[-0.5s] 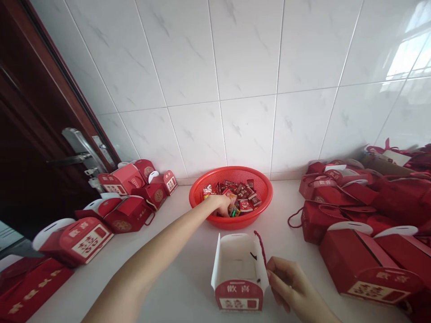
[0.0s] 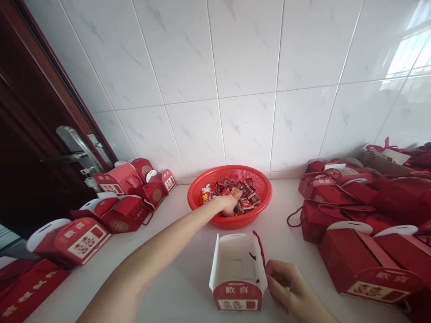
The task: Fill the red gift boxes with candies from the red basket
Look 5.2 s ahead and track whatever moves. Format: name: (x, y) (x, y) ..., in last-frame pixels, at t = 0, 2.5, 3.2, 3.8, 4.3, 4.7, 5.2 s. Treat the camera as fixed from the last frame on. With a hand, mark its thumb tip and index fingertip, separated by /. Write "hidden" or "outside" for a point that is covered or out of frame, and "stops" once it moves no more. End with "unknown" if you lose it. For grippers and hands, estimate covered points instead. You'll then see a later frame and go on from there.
right hand: (258, 271)/(268, 289) (259, 297)/(258, 311) (262, 302)/(255, 318) (262, 304)/(255, 318) (262, 304)/(256, 321) stops

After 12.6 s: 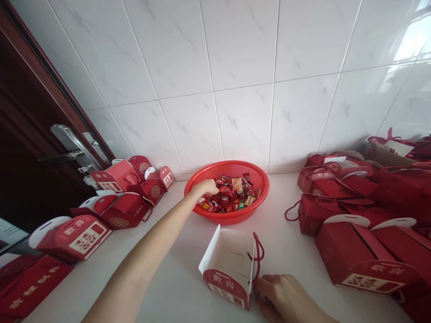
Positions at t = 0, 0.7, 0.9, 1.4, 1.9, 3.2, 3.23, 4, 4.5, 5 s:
left hand: (219, 195)/(215, 193) (226, 193)/(224, 191) (228, 183)/(224, 190) (221, 186)/(218, 186) (221, 188)/(218, 190) (228, 187)/(226, 183) (227, 189)/(227, 183) unknown

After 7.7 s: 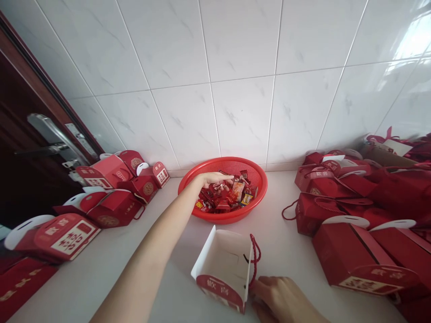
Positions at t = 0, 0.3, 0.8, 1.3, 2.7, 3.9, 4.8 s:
small orange-red wrapped candy: hidden hidden hidden hidden (227, 186) hidden (216, 180)
left hand: (237, 180)/(232, 187) (235, 181)/(233, 183) (228, 175)/(227, 176) unknown

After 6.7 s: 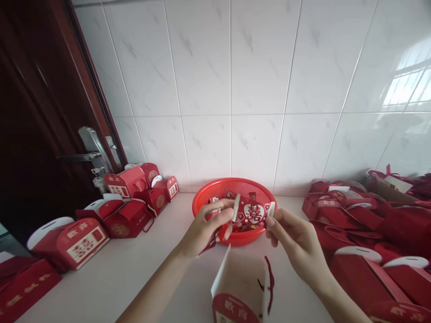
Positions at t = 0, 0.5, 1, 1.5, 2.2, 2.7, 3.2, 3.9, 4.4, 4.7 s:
red and white double-happiness candy packet: (254, 212) (253, 217) (249, 228) (252, 237) (250, 230) (261, 217) (262, 211) (262, 211) (263, 211) (266, 212)
small orange-red wrapped candy: (219, 235) hidden hidden hidden (227, 235) (233, 229) (254, 231) (250, 227) (245, 226) (244, 262)
dark red candy sachet: (211, 239) (217, 220) (214, 218) (218, 222) (215, 222) (216, 241) (221, 249) (217, 246) (218, 220) (222, 243)
left hand: (237, 212)/(243, 211) (242, 219)/(231, 230) (238, 215)/(236, 224) (243, 219)/(235, 232) (239, 213)/(236, 225) (233, 220)/(241, 213) (250, 227)/(249, 225) (250, 228)/(248, 225) (241, 222)/(237, 232) (239, 250)/(239, 255)
right hand: (267, 217)/(272, 238) (268, 221)/(274, 241) (263, 230)/(272, 250) (268, 221)/(274, 241) (262, 234)/(272, 247) (274, 221)/(277, 235) (275, 217)/(272, 226) (275, 215)/(267, 215) (277, 215)/(272, 220) (280, 217)/(280, 227)

